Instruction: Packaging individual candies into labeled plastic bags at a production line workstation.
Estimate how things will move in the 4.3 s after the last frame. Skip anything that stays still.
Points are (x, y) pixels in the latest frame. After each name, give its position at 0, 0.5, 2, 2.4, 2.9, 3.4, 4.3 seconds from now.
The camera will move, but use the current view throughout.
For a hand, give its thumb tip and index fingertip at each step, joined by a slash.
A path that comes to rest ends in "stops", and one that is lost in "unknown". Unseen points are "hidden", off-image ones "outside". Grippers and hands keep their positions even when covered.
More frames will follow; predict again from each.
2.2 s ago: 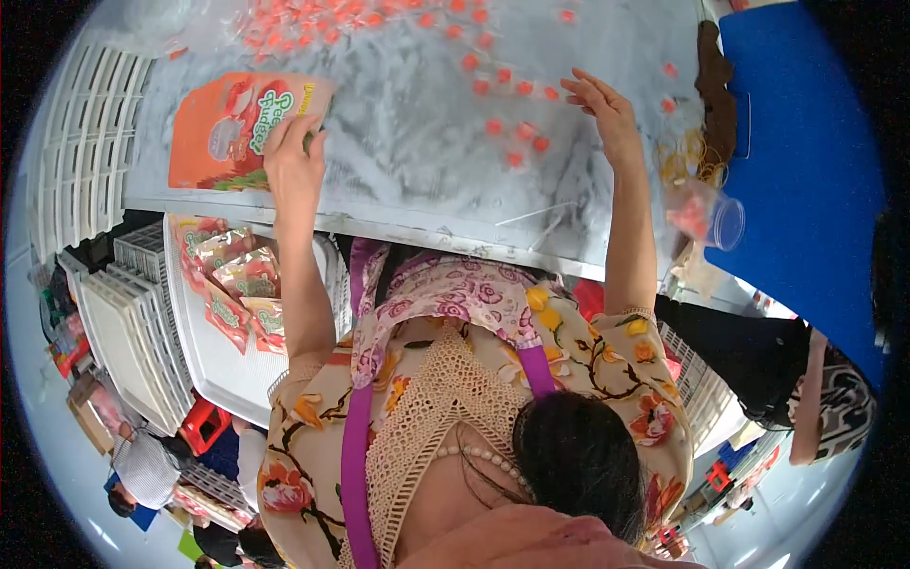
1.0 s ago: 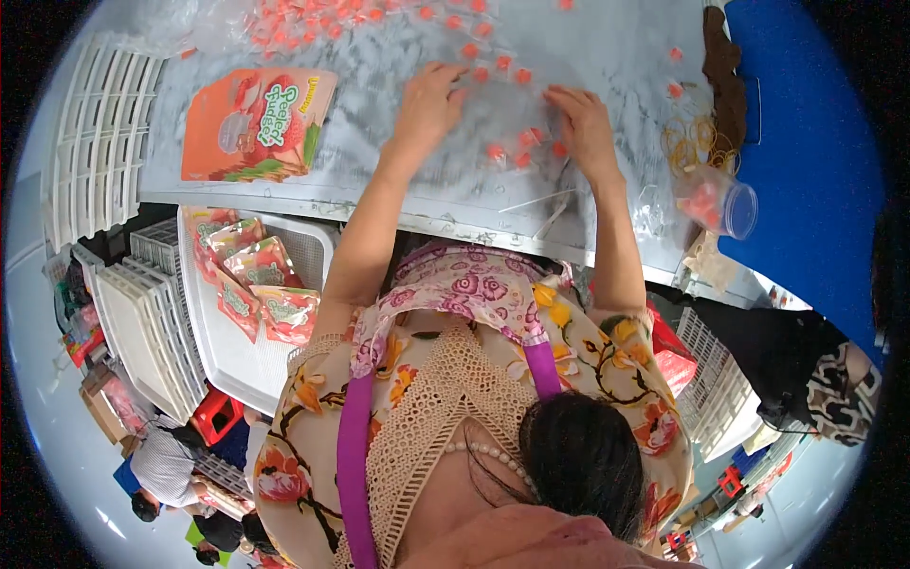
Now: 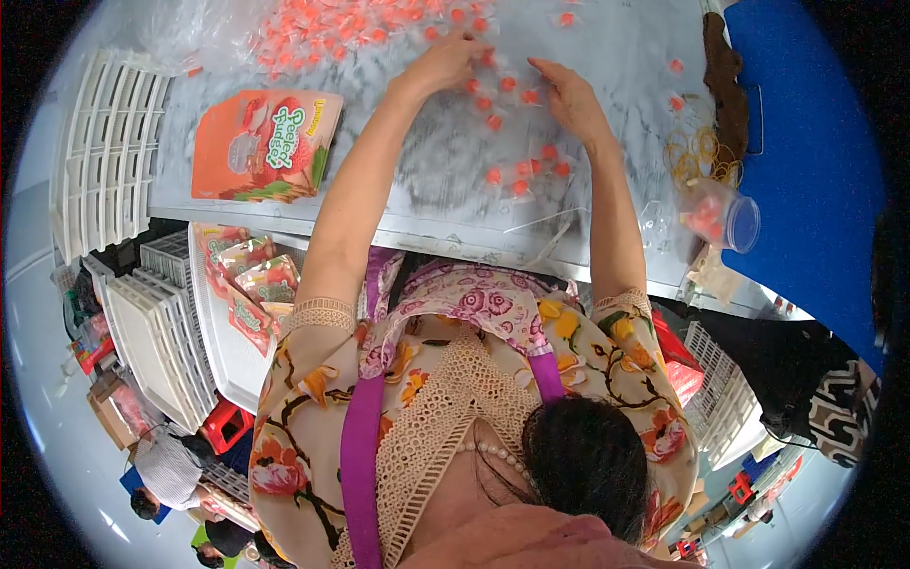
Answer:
orange printed candy pouch: (264, 145) (264, 145) (264, 145) (257, 145) (257, 143) (252, 142) (281, 126)
large handful of wrapped pink candies: hidden (506, 167) (493, 144) (476, 165) (488, 147) stops
left hand: (467, 66)/(493, 47) (428, 90)/(442, 67) (457, 114)/(465, 90) (326, 157)/(310, 134) (305, 155)/(305, 159) (300, 157)/(299, 156) (279, 137)/(280, 125)
right hand: (555, 89)/(532, 60) (526, 73)/(502, 47) (533, 113)/(507, 87) (489, 144)/(462, 122) (331, 162)/(307, 156) (317, 158)/(300, 151) (334, 159)/(323, 156)

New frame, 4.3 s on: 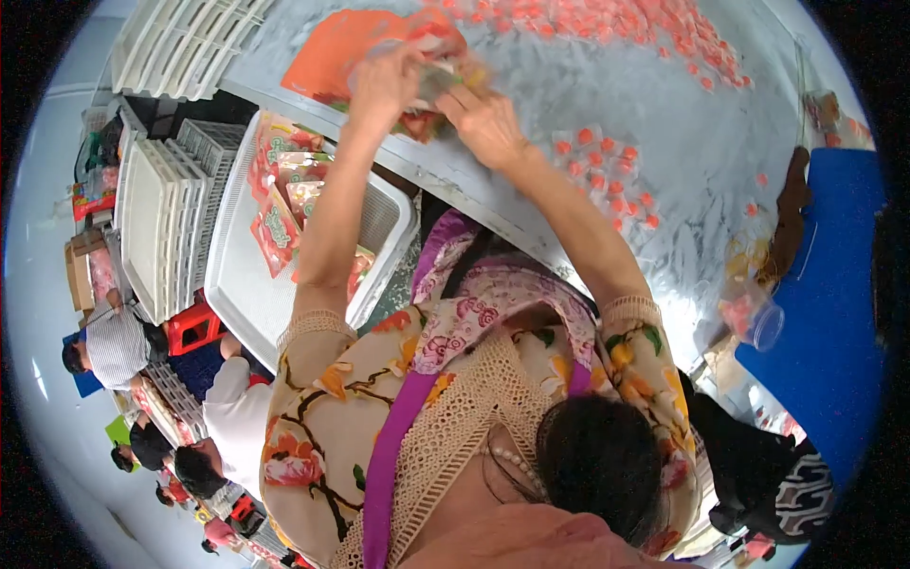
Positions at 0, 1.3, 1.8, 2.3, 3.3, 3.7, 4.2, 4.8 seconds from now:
orange printed candy pouch: (424, 60) (582, 103) (566, 128) (591, 131) (561, 101) (537, 99) (536, 96) (621, 122)
large handful of wrapped pink candies: (604, 171) (674, 154) (664, 144) (637, 141) hidden hidden hidden hidden
small handful of wrapped pink candies: hidden (658, 223) (658, 223) (658, 223) (608, 214) (604, 203) (531, 174) (663, 119)
left hand: (408, 70)/(414, 59) (560, 95)/(588, 81) (597, 112)/(607, 101) (616, 120)/(612, 116) (560, 54)/(563, 33) (520, 55)/(526, 34) (520, 56)/(543, 31) (600, 97)/(620, 83)
right hand: (455, 116)/(447, 108) (646, 134)/(642, 135) (664, 123)/(651, 123) (651, 128)/(657, 115) (573, 223)/(620, 179) (581, 201)/(604, 174) (530, 184)/(528, 164) (683, 97)/(678, 87)

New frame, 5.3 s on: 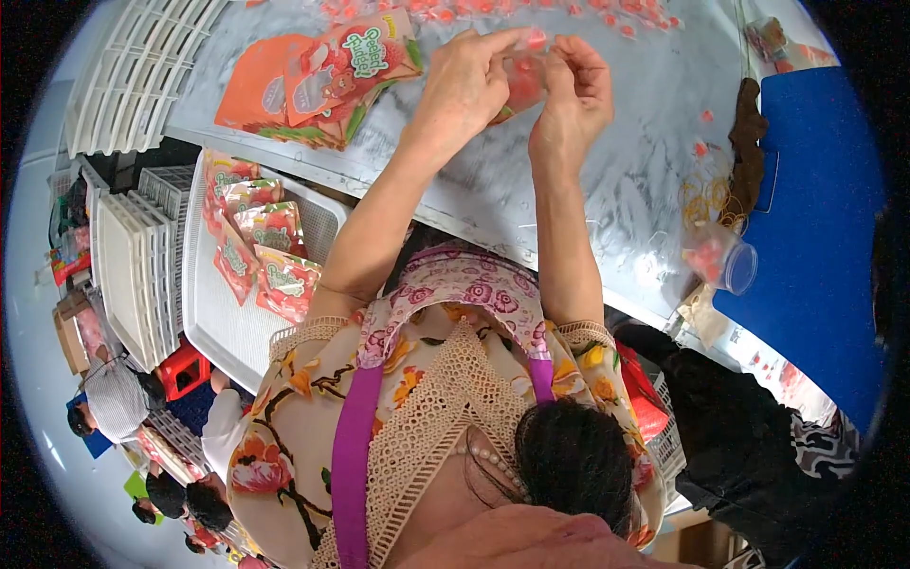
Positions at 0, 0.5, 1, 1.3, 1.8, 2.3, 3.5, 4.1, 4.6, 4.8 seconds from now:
orange printed candy pouch: (515, 83) (480, 65) (451, 71) (443, 79) (459, 72) (474, 99) (428, 136) (325, 215) (321, 191) (321, 184)
left hand: (494, 67)/(523, 40) (460, 35)/(480, 4) (425, 39)/(452, 10) (411, 54)/(433, 25) (429, 64)/(431, 26) (445, 74)/(450, 66) (420, 123)/(417, 101) (285, 212)/(285, 204) (281, 211)/(285, 195) (273, 219)/(278, 216)
right hand: (558, 55)/(570, 40) (546, 95)/(562, 70) (508, 91)/(516, 70) (521, 74)/(521, 60) (460, 127)/(487, 90) (520, 95)/(519, 91) (443, 114)/(459, 102) (348, 192)/(361, 173) (344, 181)/(343, 173) (346, 169)/(345, 160)

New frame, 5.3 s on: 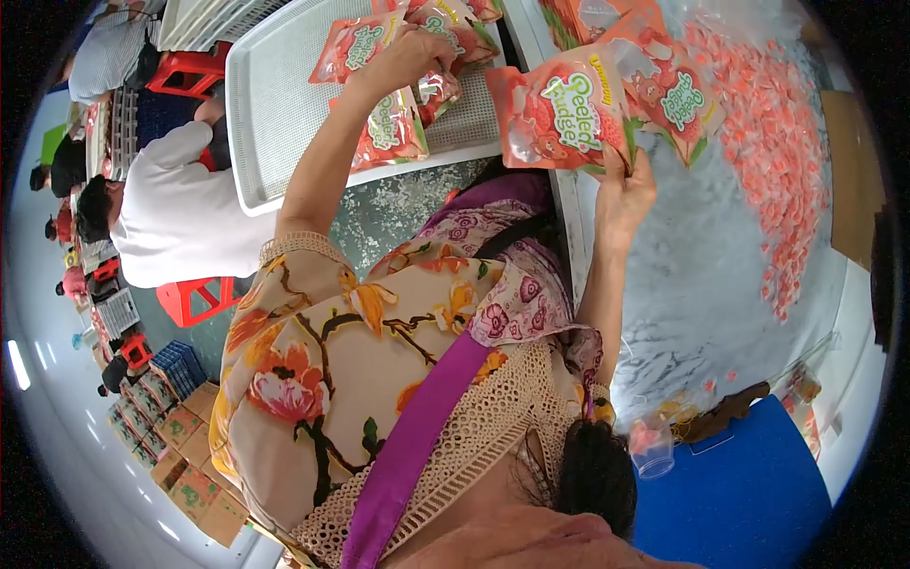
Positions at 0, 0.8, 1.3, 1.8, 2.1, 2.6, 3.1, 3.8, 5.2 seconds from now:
orange printed candy pouch: (563, 111) (499, 75) stops
small cluster of wrapped pink candies: hidden (767, 182) (712, 270) (678, 323) (673, 316) (663, 324) (663, 334) stops
left hand: (442, 63)/(442, 66) (631, 104)/(653, 88) (657, 146)/(690, 135) (676, 265)/(699, 270) (654, 275)/(681, 280) (640, 282)/(665, 282) (643, 292)/(670, 291) (696, 230)/(722, 236) (672, 227)/(686, 234)
right hand: (606, 147)/(607, 142) (741, 166)/(759, 163) (717, 267)/(724, 255) (681, 337)/(698, 325) (667, 311)/(681, 293) (678, 342)/(688, 328) (680, 346)/(692, 335) (680, 330)/(695, 315) (685, 300)/(701, 284)

